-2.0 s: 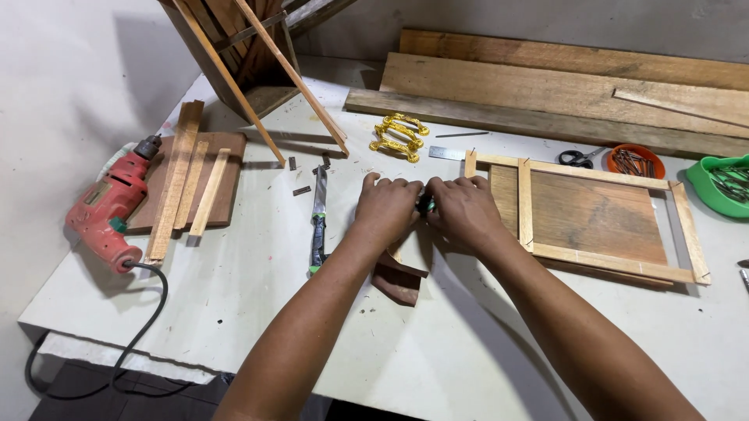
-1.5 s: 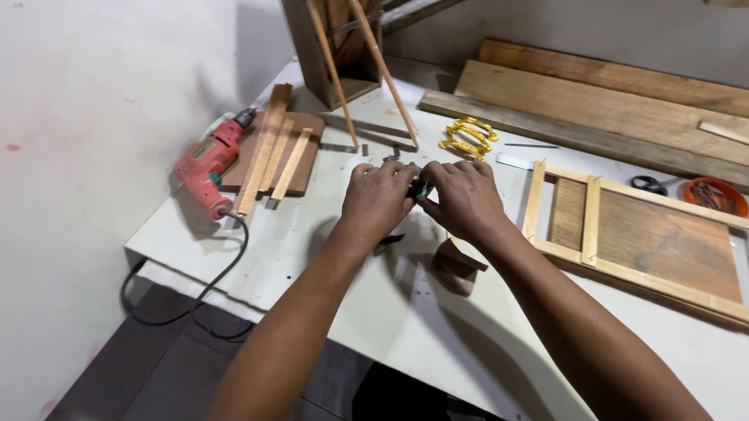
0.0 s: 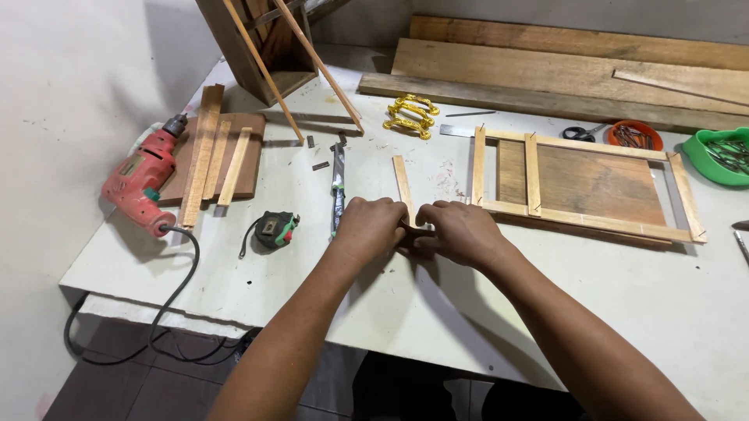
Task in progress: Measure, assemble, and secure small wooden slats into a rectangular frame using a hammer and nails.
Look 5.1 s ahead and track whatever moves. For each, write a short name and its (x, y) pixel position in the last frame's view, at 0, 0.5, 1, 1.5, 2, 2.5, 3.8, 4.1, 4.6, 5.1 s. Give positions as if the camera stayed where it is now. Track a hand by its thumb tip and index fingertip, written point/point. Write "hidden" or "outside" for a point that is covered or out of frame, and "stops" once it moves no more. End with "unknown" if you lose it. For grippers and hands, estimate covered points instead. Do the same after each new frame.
folded brown sandpaper: (415, 235) (413, 207) (398, 219) (398, 217) (385, 180) (401, 224) (396, 214) (387, 177) (396, 210) (392, 197)
short thin wooden slat: (405, 195) (405, 195) (405, 195) (405, 195) (388, 200) (396, 203) (392, 199) (391, 200) (393, 206) (386, 203)
left hand: (399, 231)/(397, 224) (398, 198)/(398, 190) (401, 243)/(396, 203) (399, 242)/(383, 192) (410, 253)/(382, 184) (400, 240)/(384, 185) (399, 240)/(387, 187) (408, 254)/(385, 178) (401, 245)/(384, 178) (404, 249)/(382, 182)
right hand: (420, 244)/(426, 225) (407, 225)/(412, 201) (412, 229)/(402, 213) (411, 232)/(405, 217) (401, 194)/(397, 186) (404, 237)/(410, 229) (404, 235)/(404, 227) (402, 191)/(400, 190) (408, 235)/(407, 219) (405, 209)/(404, 202)

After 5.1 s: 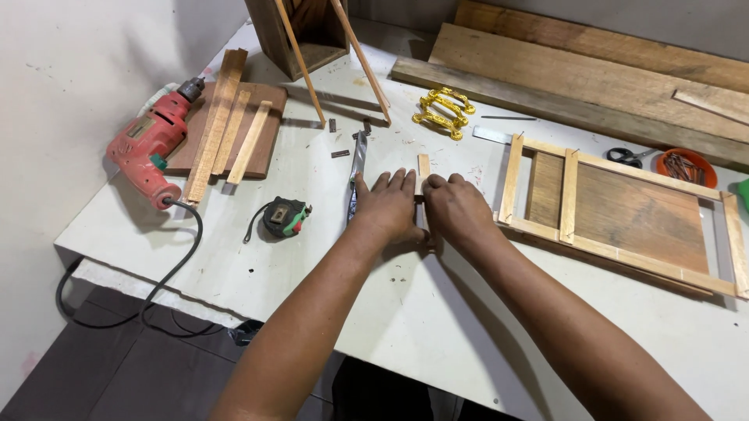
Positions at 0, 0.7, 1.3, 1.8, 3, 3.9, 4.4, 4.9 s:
folded brown sandpaper: (420, 189) (428, 216) (419, 162) (425, 201) (423, 241) (424, 245) (430, 203) (427, 233)
left hand: (425, 246)/(411, 171) (424, 233)/(417, 170) (432, 252)/(414, 169) (405, 221)/(420, 183) (409, 195)/(410, 199) (406, 195)/(410, 201) (413, 199)/(417, 201) (417, 216)/(428, 197)
right hand: (432, 204)/(431, 197) (433, 241)/(438, 225) (433, 176)/(431, 175) (426, 218)/(428, 212) (448, 258)/(433, 240) (442, 258)/(438, 243) (429, 217)/(434, 222) (442, 245)/(444, 241)

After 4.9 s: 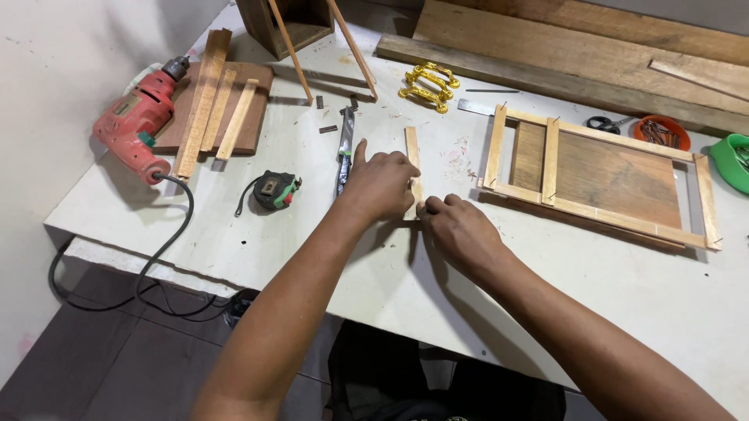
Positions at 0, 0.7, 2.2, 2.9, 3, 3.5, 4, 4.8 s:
folded brown sandpaper: (414, 212) (406, 148) (410, 180) (412, 155) (409, 143) (413, 192) (415, 180) (418, 192)
left hand: (405, 196)/(415, 177) (395, 162)/(398, 153) (398, 203)/(407, 176) (404, 170)/(409, 149) (403, 160)/(407, 139) (401, 215)/(409, 186) (408, 200)/(411, 173) (408, 218)/(412, 189)
right hand: (429, 222)/(431, 219) (414, 158)/(413, 159) (424, 197)/(423, 189) (421, 167)/(420, 165) (420, 156)/(419, 152) (427, 209)/(426, 205) (427, 197)/(426, 194) (429, 210)/(431, 205)

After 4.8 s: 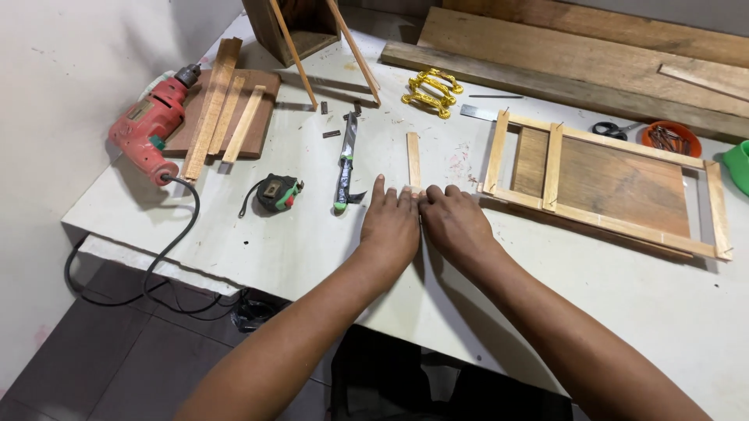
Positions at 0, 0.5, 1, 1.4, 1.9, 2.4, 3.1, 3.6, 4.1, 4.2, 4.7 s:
folded brown sandpaper: (418, 194) hidden hidden hidden (425, 204) (471, 246) (442, 213) (412, 210) (410, 202) (409, 197) (408, 171)
short thin wooden slat: (415, 179) (414, 196) (428, 184) (407, 170) (407, 166) (414, 175) (417, 180) (417, 180) (414, 182) (412, 180) (408, 181)
left hand: (407, 220)/(412, 192) (460, 252)/(466, 218) (429, 223)/(433, 202) (398, 200)/(400, 193) (411, 204)/(410, 182) (435, 217)/(438, 185) (431, 196)/(430, 194) (400, 218)/(404, 199) (408, 221)/(404, 170) (408, 222)/(398, 162) (409, 227)/(401, 153)
right hand: (428, 212)/(431, 208) (488, 247)/(480, 226) (462, 220)/(459, 209) (420, 199)/(424, 196) (417, 198)/(425, 192) (453, 205)/(451, 198) (445, 233)/(450, 207) (415, 217)/(416, 196) (419, 218)/(418, 202) (418, 213)/(415, 199) (417, 202)/(411, 176)

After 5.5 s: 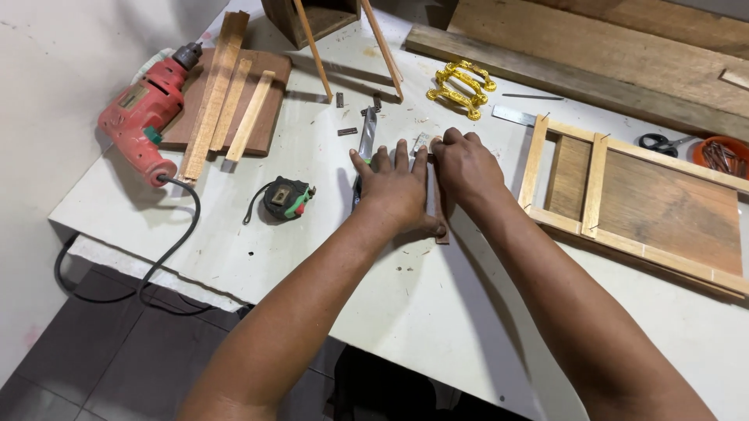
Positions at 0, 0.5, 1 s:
folded brown sandpaper: (425, 145) (432, 209) (419, 141)
right hand: (441, 161)/(434, 151) (437, 231)/(436, 213) (432, 153)/(429, 148)

